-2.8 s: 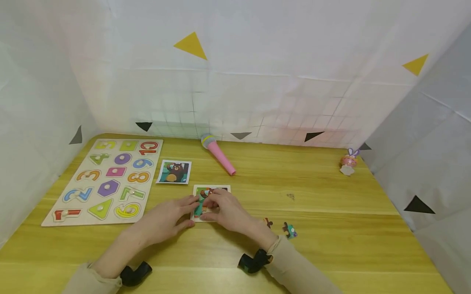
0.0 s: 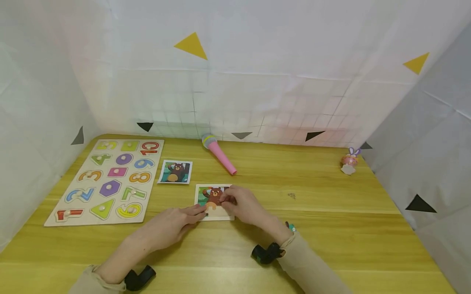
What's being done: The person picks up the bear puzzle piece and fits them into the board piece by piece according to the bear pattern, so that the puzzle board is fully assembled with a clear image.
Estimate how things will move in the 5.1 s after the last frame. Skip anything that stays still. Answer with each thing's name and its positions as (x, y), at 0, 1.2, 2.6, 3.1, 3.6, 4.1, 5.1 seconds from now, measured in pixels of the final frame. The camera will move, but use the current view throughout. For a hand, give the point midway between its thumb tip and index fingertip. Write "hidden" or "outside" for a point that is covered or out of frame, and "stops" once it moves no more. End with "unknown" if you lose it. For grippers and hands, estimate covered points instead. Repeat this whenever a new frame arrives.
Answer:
right hand: (226, 204) (270, 210) (271, 222) stops

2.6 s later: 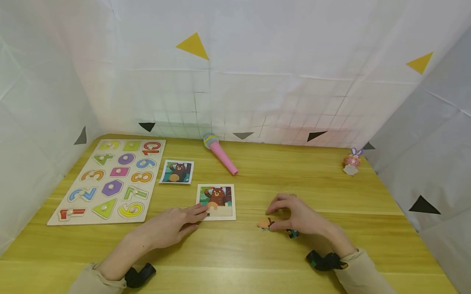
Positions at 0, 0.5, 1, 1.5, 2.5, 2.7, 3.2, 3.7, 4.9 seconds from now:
orange and brown bear belly puzzle piece: (266, 224) (265, 222) (264, 222) (264, 221) (261, 219) (259, 218) (249, 215) (232, 212) (215, 210)
right hand: (272, 223) (272, 223) (272, 222) (272, 222) (270, 221) (269, 220) (259, 216) (241, 213) (222, 213)

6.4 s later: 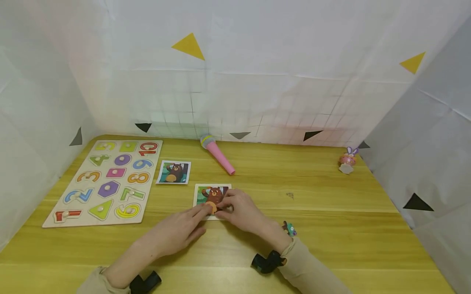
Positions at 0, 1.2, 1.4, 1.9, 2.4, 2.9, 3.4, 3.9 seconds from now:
right hand: (220, 212) (229, 211) (240, 211) (272, 214) (289, 224) (292, 230) (289, 227) (287, 224)

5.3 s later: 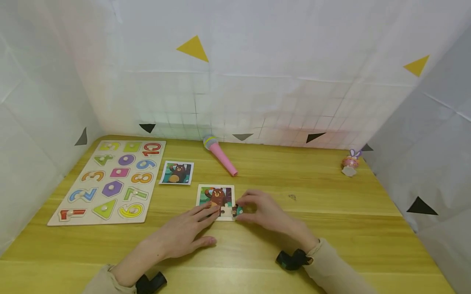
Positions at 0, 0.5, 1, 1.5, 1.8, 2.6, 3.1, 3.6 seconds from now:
teal, purple and brown corner puzzle piece: (238, 212) (228, 210) (227, 209) (228, 210) (227, 211) (228, 212) (229, 212) hidden
right hand: (240, 213) (230, 211) (229, 210) (230, 210) (231, 209) (233, 214) (233, 216) unknown

